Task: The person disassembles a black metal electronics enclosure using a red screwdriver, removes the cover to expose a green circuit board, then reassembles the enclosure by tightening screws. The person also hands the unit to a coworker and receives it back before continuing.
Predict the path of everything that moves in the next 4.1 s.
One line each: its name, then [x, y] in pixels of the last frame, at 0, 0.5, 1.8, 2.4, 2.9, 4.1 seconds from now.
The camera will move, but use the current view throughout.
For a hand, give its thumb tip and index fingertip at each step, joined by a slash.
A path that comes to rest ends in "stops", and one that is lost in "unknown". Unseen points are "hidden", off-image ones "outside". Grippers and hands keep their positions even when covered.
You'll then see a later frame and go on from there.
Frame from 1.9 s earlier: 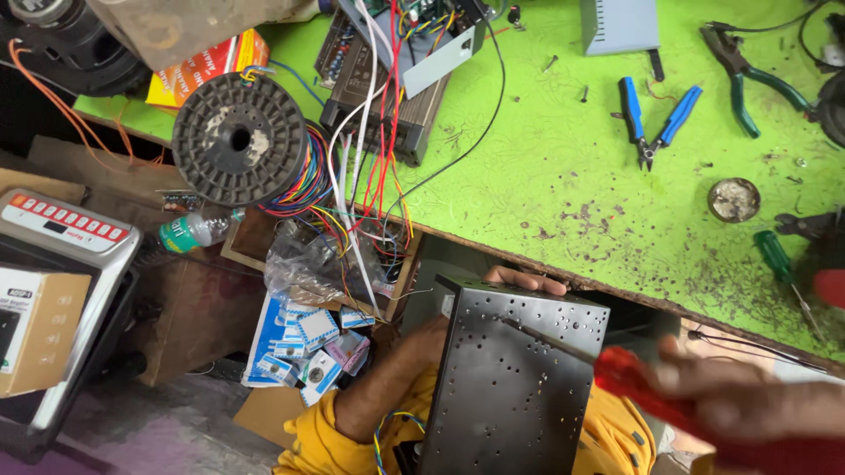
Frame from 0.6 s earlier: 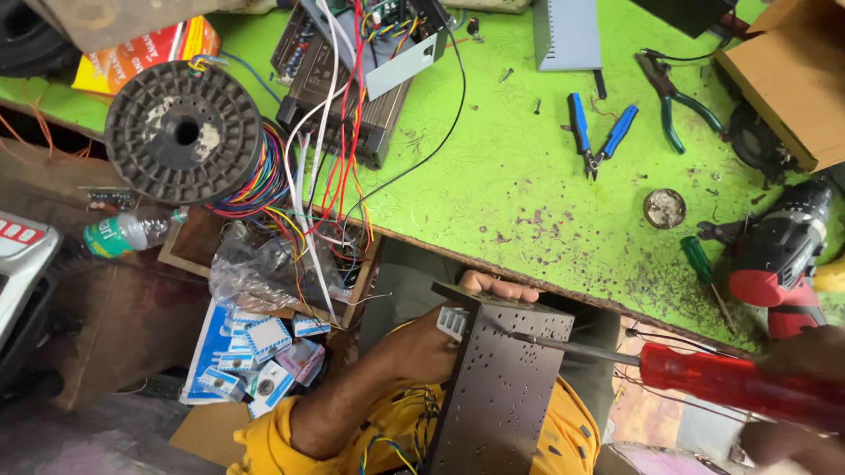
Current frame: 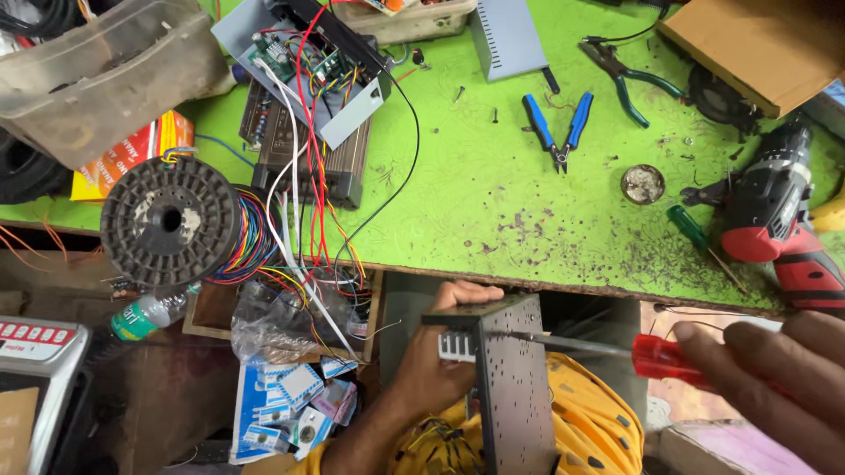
black metal electronics enclosure: [502, 398] [499, 406] [507, 411] stops
red-handled screwdriver: [667, 359] [687, 398] [692, 394] [699, 386] [712, 406] [726, 402]
left hand: [500, 351]/[495, 311] [504, 381]/[490, 328] [516, 385]/[502, 324] [518, 384]/[505, 326] [519, 379]/[505, 323] [528, 382]/[515, 322]
right hand: [702, 413]/[673, 334] [725, 434]/[693, 371] [708, 408]/[694, 359] [729, 399]/[713, 361] [704, 437]/[691, 388] [721, 426]/[714, 380]

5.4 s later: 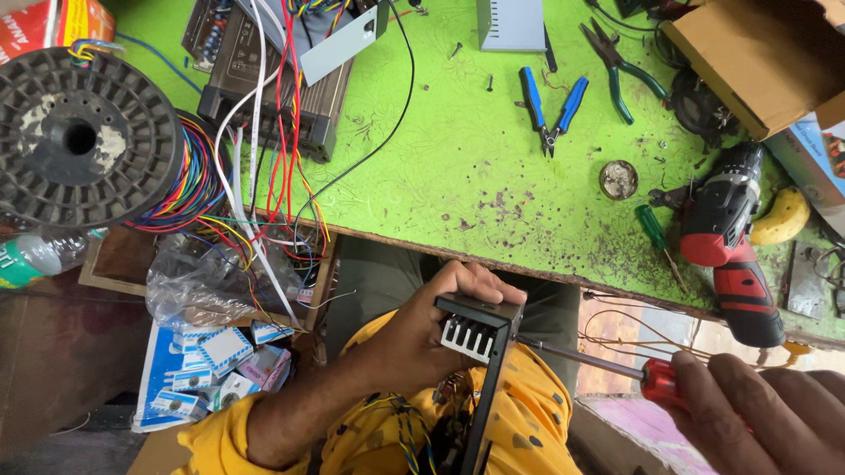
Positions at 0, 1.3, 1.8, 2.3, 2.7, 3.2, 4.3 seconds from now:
black metal electronics enclosure: [482, 396] [477, 391] [472, 386] [472, 387] [476, 363] [472, 276] [480, 174]
red-handled screwdriver: [663, 383] [649, 396] [643, 376] [636, 384] [626, 361] [656, 87] [667, 100]
left hand: [496, 360]/[493, 301] [488, 355]/[480, 303] [474, 354]/[476, 298] [472, 348]/[473, 300] [470, 337]/[469, 290] [479, 273]/[475, 219] [375, 143]/[370, 117]
right hand: [673, 401]/[682, 362] [644, 425]/[653, 376] [652, 392]/[666, 353] [633, 409]/[645, 368] [641, 392]/[631, 338] [656, 87]/[695, 51] [548, 212]/[546, 202]

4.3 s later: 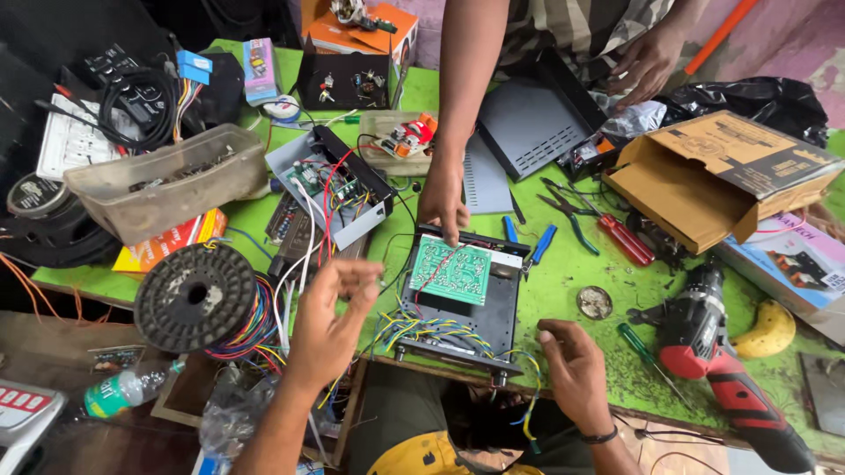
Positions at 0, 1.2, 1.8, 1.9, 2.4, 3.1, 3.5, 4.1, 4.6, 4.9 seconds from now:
black metal electronics enclosure: [459, 303] [446, 293] outside stops
left hand: [380, 285]/[379, 268] [433, 320]/[421, 294] [423, 315]/[411, 293] [413, 309]/[403, 294] [398, 325]/[380, 300] [434, 312]/[425, 315] [438, 312]/[429, 313] stops
right hand: [544, 334]/[543, 326] [544, 340]/[543, 337] [543, 340]/[542, 337] [543, 340]/[542, 338] [544, 343]/[543, 341] [562, 304]/[623, 275] [517, 328]/[519, 317] stops

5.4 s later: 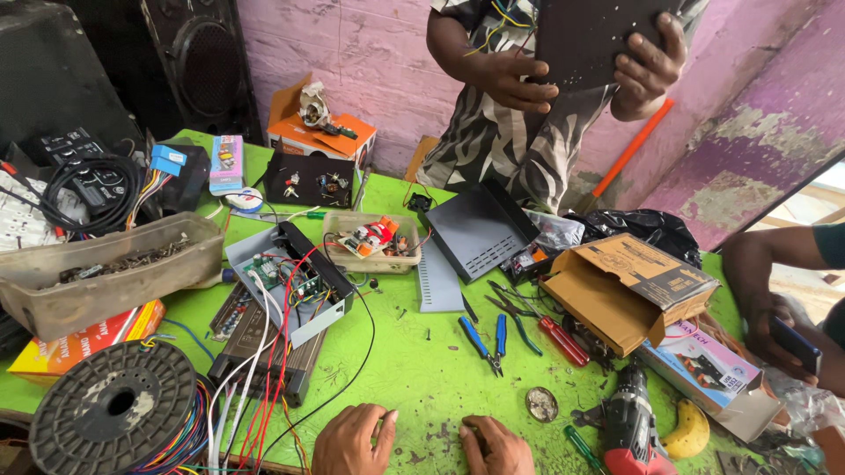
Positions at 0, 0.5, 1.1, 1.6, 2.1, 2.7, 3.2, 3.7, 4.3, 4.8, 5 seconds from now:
black metal electronics enclosure: [607, 37] [607, 37] [607, 37] [607, 37] [607, 37] [607, 37] [607, 37] [607, 37] [607, 37] [438, 376] [448, 384]
left hand: [394, 416]/[382, 421] [393, 416]/[384, 417] [393, 416]/[382, 421] [392, 416]/[381, 421] [393, 415]/[380, 422] [392, 418]/[382, 422] [393, 417]/[382, 421] [394, 418]/[383, 423] [380, 400]/[338, 359] [394, 377]/[365, 359] [401, 407]/[372, 385]
right hand: [465, 431]/[466, 420] [466, 430]/[466, 421] [466, 431]/[467, 421] [464, 431]/[465, 421] [464, 432]/[466, 420] [465, 431]/[467, 420] [466, 431]/[467, 420] [466, 430]/[468, 421] [479, 424]/[481, 407] [471, 418]/[481, 382] [490, 408]/[485, 386]

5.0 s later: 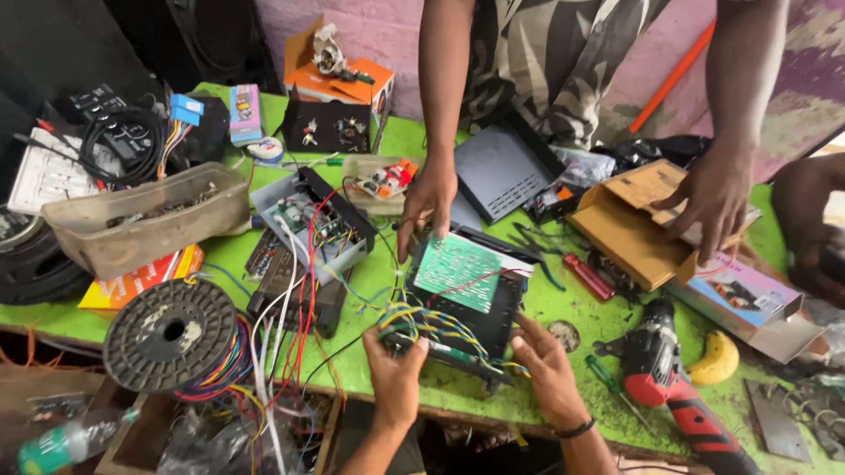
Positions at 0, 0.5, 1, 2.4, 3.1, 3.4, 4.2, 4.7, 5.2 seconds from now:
black metal electronics enclosure: [459, 303] [477, 334] [471, 335] [493, 366] [458, 328] [476, 327] [532, 310] stops
red-handled screwdriver: [584, 273] [584, 273] [584, 273] [584, 273] [584, 273] [571, 265] [532, 329] [528, 329] [517, 342]
left hand: [425, 338]/[397, 320] [458, 396]/[424, 375] [458, 389]/[424, 370] [453, 356]/[437, 311] [427, 302]/[425, 269] [417, 296]/[419, 268] [411, 301]/[405, 273] stops
right hand: [511, 340]/[508, 320] [521, 354]/[509, 341] [514, 350]/[504, 333] [533, 366]/[539, 332] [611, 287]/[627, 280] [576, 265]/[587, 265] [545, 353]/[558, 331] [542, 353]/[553, 329] [527, 379]/[537, 362]

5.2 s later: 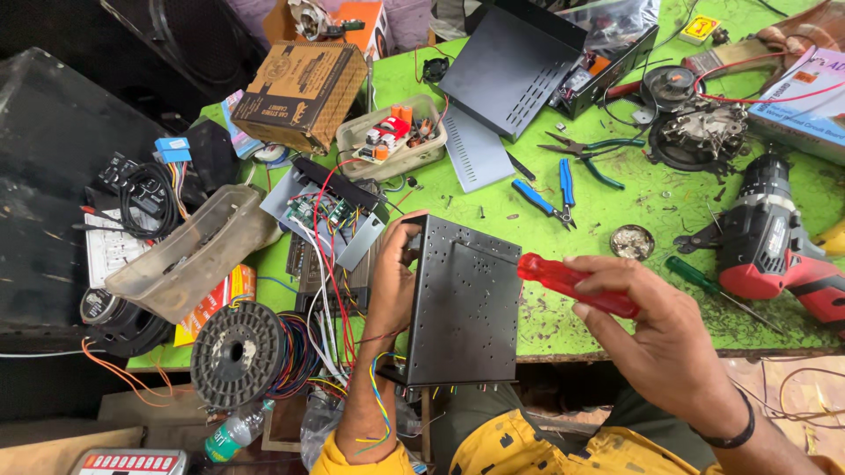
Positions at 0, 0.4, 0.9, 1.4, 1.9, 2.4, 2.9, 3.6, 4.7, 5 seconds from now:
red-handled screwdriver: [557, 277] [564, 239] [557, 234] [563, 233] [557, 243] [561, 220] [557, 220] [564, 244] [561, 242] [556, 242]
left hand: [444, 258]/[432, 230] [447, 257]/[435, 227] [447, 253]/[441, 226] [452, 252]/[445, 229] [444, 259]/[439, 234] [443, 260]/[434, 233] [440, 264]/[434, 234] [442, 270]/[438, 249] stops
right hand: [582, 312]/[588, 292] [597, 255]/[588, 237] [588, 262]/[555, 224] [590, 253]/[573, 205] [577, 264]/[562, 219] [585, 225]/[582, 172] [579, 240]/[587, 184] [579, 264]/[576, 224] [588, 256]/[587, 217] [594, 262]/[589, 239]

